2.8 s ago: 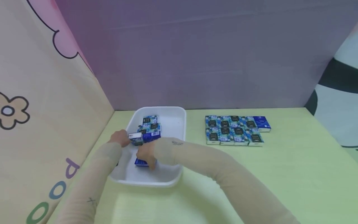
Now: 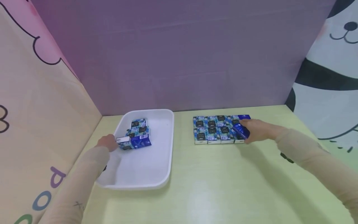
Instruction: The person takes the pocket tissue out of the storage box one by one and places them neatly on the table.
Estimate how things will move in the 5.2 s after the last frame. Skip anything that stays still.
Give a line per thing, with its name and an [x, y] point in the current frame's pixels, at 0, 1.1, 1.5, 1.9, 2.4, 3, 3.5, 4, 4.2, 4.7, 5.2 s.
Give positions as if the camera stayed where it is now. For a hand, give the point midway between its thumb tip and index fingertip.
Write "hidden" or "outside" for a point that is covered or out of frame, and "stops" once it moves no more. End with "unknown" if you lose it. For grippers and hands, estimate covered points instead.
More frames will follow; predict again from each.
dark blue tissue pack: [242, 131] [259, 137] [257, 137] [256, 138] [252, 135] stops
right hand: [241, 131] [259, 138] [257, 139] [257, 138] [253, 136] [252, 135] [252, 135] [251, 135] [246, 134] [204, 131] [153, 133]

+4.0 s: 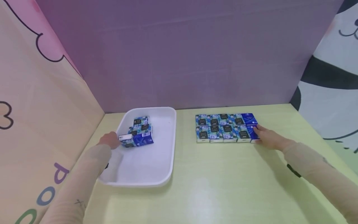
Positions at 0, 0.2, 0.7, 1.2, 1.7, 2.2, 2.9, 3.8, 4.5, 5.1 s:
dark blue tissue pack: [143, 139] [143, 139] [143, 139] [143, 139] [144, 141] [143, 144] [145, 151] [142, 155] [141, 155] [147, 152]
right hand: [255, 135] [250, 133] [207, 130] [155, 131] [141, 136] [144, 145] [147, 149] [142, 155] [142, 157] [149, 156]

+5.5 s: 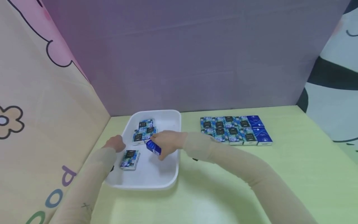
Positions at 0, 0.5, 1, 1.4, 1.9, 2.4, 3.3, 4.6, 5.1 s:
dark blue tissue pack: [154, 147] [167, 139] [187, 138] [201, 144] [207, 155] [208, 159] [209, 155] [208, 152] [209, 152]
right hand: [155, 148] [167, 138] [187, 138] [200, 144] [206, 154] [207, 159] [210, 156] stops

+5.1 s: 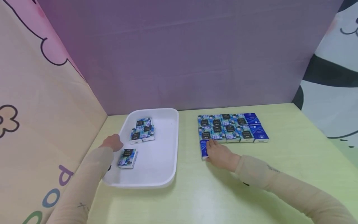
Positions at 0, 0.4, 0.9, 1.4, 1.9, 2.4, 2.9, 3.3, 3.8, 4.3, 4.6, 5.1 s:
blue floral tissue pack: [128, 158] [128, 158] [128, 158] [128, 158] [128, 158] [128, 158] [126, 158] [127, 159] [127, 160] [128, 165] [130, 168] [133, 165]
right hand: [209, 151] [204, 150] [171, 144] [133, 148] [130, 158] [132, 166] [130, 159] [127, 159] [128, 159] [133, 171] [134, 173] [136, 171]

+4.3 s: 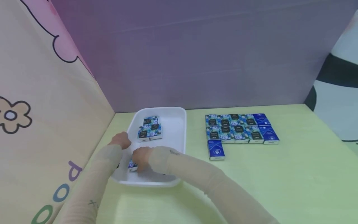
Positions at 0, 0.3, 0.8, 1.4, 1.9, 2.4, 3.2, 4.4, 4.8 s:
blue floral tissue pack: [135, 163] [137, 167] [140, 164] [150, 152] [164, 142] [184, 134] [213, 137] [235, 153] [235, 154]
right hand: [140, 169] [141, 171] [144, 170] [151, 154] [164, 141] [183, 134] [211, 137] [233, 154] [233, 155]

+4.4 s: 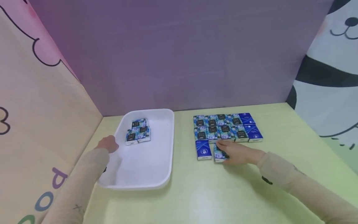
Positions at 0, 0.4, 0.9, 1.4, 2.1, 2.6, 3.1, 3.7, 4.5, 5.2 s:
blue floral tissue pack: [222, 152] [221, 153] [220, 152] [218, 150] [217, 149] stops
right hand: [220, 153] [220, 154] [220, 153] [218, 152] [216, 151] [216, 151] [215, 151] [196, 147] [142, 138] [131, 131]

